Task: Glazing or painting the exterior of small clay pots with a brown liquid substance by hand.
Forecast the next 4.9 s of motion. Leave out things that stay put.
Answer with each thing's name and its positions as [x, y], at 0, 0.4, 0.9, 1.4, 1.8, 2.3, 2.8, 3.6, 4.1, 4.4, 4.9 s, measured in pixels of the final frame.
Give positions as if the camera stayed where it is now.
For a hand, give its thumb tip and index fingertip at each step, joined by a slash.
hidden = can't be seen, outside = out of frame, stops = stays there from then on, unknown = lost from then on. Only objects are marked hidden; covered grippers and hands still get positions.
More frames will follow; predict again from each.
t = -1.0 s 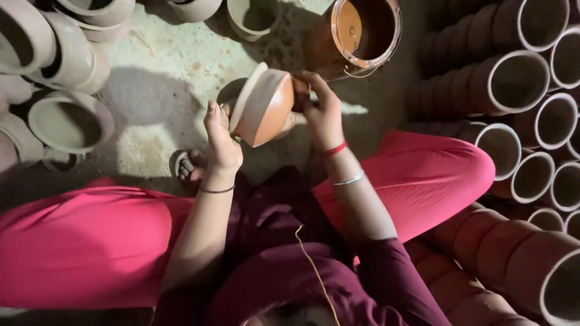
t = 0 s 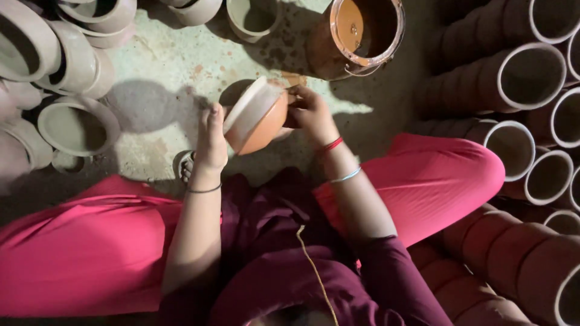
small clay pot with brown glaze: [256, 116] [236, 130] [229, 108] [236, 112] [244, 121] [241, 121] [235, 106] [225, 91] [244, 109] [240, 108] [255, 114]
glaze-soaked brown rag: [292, 107] [261, 106] [255, 126] [261, 104] [262, 105] [263, 106] [273, 109] [274, 122] [268, 80] [290, 141] [261, 95]
left hand: [212, 104]/[220, 113] [208, 95]/[233, 99] [180, 101]/[206, 86] [186, 107]/[209, 92] [197, 116]/[231, 90] [227, 121]/[258, 115] [258, 142]/[259, 105] [170, 128]/[210, 80] [244, 128]/[254, 94] [191, 123]/[228, 93] [252, 130]/[270, 102]
right hand: [286, 107]/[281, 95] [269, 123]/[261, 110] [254, 137]/[242, 122] [261, 119]/[251, 101] [257, 128]/[246, 110] [265, 111]/[257, 95] [272, 122]/[260, 108] [267, 129]/[267, 120] [266, 99]/[255, 81] [292, 145]/[293, 132] [263, 106]/[246, 94]

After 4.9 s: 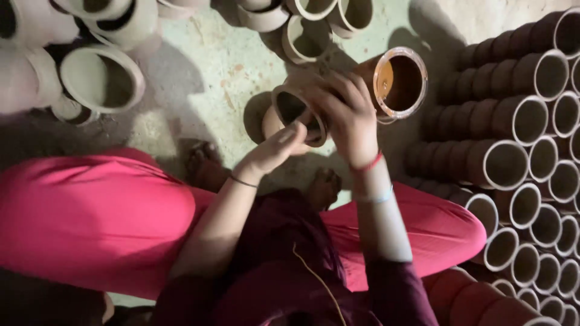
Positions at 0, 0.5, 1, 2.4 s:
small clay pot with brown glaze: [301, 110] [294, 116] [282, 121] [288, 120]
glaze-soaked brown rag: [326, 95] [332, 129] [310, 149] [278, 114]
left hand: [299, 123]/[313, 105] [289, 105]/[312, 110] [296, 102]/[290, 102] [241, 102]/[246, 114]
right hand: [322, 105]/[316, 89] [329, 133]/[326, 121] [307, 148]/[313, 140] [281, 121]/[275, 107]

